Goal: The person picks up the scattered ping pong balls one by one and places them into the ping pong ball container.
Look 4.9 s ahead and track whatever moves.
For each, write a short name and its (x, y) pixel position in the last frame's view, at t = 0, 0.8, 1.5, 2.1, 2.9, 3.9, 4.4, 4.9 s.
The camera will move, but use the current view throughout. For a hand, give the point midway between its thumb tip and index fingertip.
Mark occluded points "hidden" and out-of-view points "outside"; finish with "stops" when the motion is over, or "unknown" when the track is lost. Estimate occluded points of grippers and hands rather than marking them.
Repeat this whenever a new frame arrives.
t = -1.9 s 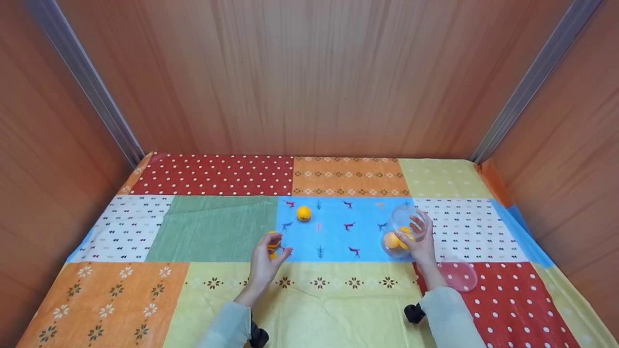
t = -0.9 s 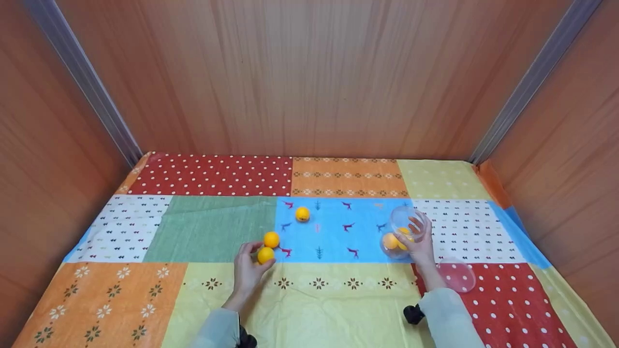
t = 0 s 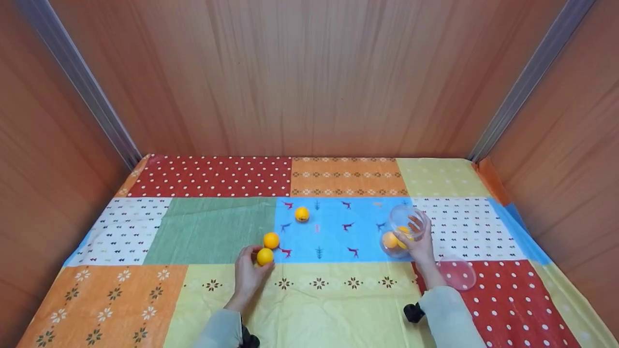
orange ping pong ball: (265, 256) (268, 256) (282, 254) (296, 251) (318, 245) (344, 235) (356, 227) (371, 219)
left hand: (262, 255) (265, 255) (280, 252) (294, 250) (316, 243) (343, 234) (357, 225) (372, 217)

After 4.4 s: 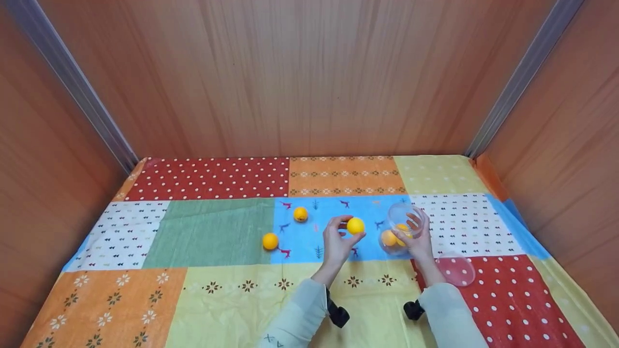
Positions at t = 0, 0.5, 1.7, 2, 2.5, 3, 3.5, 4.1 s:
orange ping pong ball: (355, 226) (370, 217) (405, 208) (395, 223) stops
left hand: (355, 224) (370, 215) (404, 206) (403, 205) (387, 202) (362, 201) (341, 200) (318, 203)

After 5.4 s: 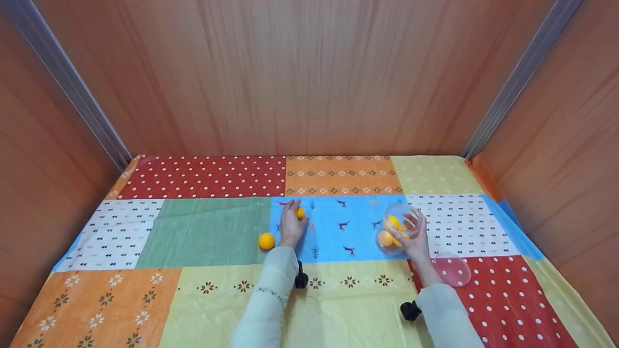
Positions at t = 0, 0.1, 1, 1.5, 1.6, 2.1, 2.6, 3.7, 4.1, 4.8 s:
orange ping pong ball with black logo: (299, 213) (299, 213) (302, 212) (312, 208) (315, 207) (328, 204) (345, 204) (390, 210) (398, 211) (407, 223)
left hand: (299, 209) (299, 209) (302, 210) (313, 204) (315, 203) (329, 201) (347, 201) (394, 209) (401, 210) (400, 208)

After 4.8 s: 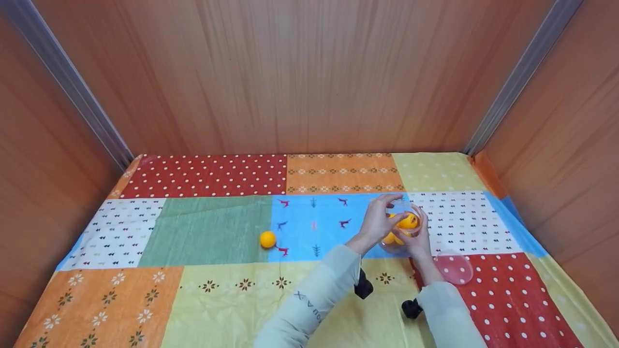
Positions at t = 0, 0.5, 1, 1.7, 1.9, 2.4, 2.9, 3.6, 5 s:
left hand: (402, 206) (390, 207) (374, 209) (342, 208) (331, 209) (303, 211) (281, 217) (268, 227) (268, 236)

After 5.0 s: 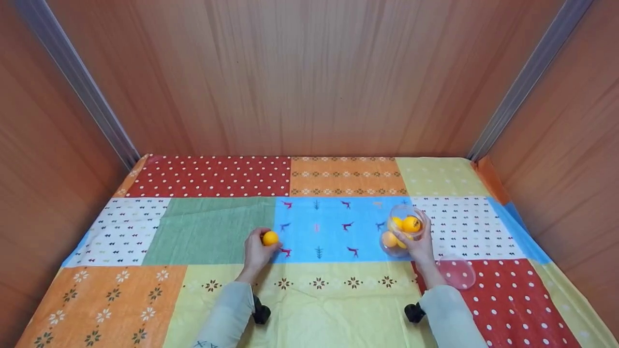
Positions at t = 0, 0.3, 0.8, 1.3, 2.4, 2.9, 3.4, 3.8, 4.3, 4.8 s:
orange ping pong ball: (270, 238) (274, 235) (284, 233) (295, 230) (327, 221) (343, 215) (364, 213) (381, 211) (396, 210) (402, 226)
left hand: (270, 237) (273, 235) (283, 232) (295, 229) (328, 219) (345, 214) (366, 212) (384, 209) (398, 209) (403, 208)

